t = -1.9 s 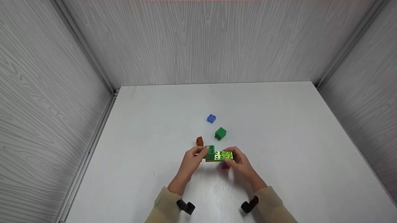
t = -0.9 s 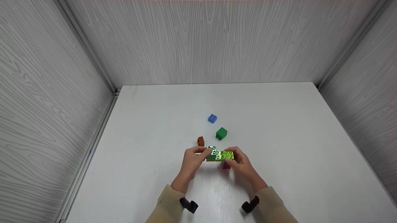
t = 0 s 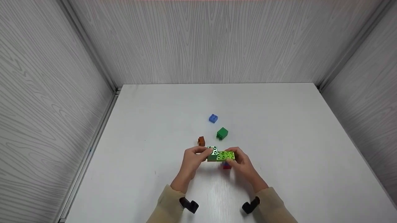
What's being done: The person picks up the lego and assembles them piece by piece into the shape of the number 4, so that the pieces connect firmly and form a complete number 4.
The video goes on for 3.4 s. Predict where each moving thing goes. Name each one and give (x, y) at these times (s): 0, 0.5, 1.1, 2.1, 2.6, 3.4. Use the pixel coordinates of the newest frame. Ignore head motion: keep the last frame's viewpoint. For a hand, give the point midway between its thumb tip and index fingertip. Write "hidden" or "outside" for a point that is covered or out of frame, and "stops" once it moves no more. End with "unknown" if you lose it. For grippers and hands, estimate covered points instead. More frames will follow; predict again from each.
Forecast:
right hand: (224, 152) (224, 152) (222, 151) (229, 145) (230, 134) (218, 133)

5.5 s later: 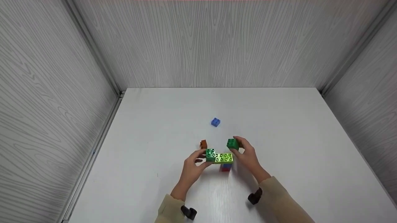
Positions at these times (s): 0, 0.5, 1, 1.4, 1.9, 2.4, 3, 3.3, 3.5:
green square lego brick: (233, 144) (235, 144) (233, 147) (230, 151) stops
right hand: (229, 140) (231, 141) (229, 144) (226, 148) stops

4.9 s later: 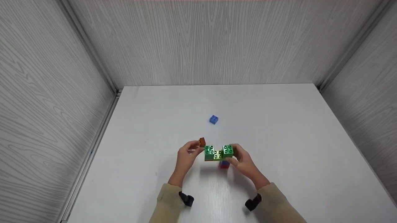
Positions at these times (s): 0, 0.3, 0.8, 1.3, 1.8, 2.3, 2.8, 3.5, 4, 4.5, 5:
brown square lego brick: (202, 142) (202, 142) (202, 142) (202, 142) (199, 142) (196, 142) (195, 139) (196, 137) (201, 141) (207, 146) (209, 147)
left hand: (199, 142) (199, 137) (200, 138) (200, 139) (198, 139) (195, 139) (194, 136) (194, 133) (200, 138) (207, 143) (209, 144)

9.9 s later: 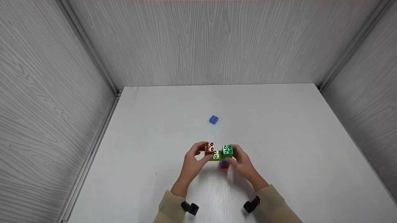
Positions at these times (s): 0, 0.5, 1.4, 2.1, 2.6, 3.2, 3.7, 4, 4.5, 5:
blue square lego brick: (214, 120) (214, 120) (214, 120) (214, 120) (214, 120) (214, 120) (212, 121) (212, 123) (212, 126) (214, 128)
right hand: (223, 150) (222, 149) (226, 142) (221, 128) (217, 125) (212, 121) (209, 118) (209, 120) (209, 123) (213, 125)

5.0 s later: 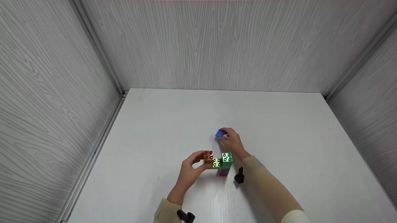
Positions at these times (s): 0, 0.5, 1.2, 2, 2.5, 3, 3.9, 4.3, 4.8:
blue square lego brick: (220, 134) (223, 136) (230, 142) (236, 144) (235, 149) (231, 152) stops
right hand: (217, 130) (221, 133) (228, 138) (234, 142) (232, 146) (229, 150) stops

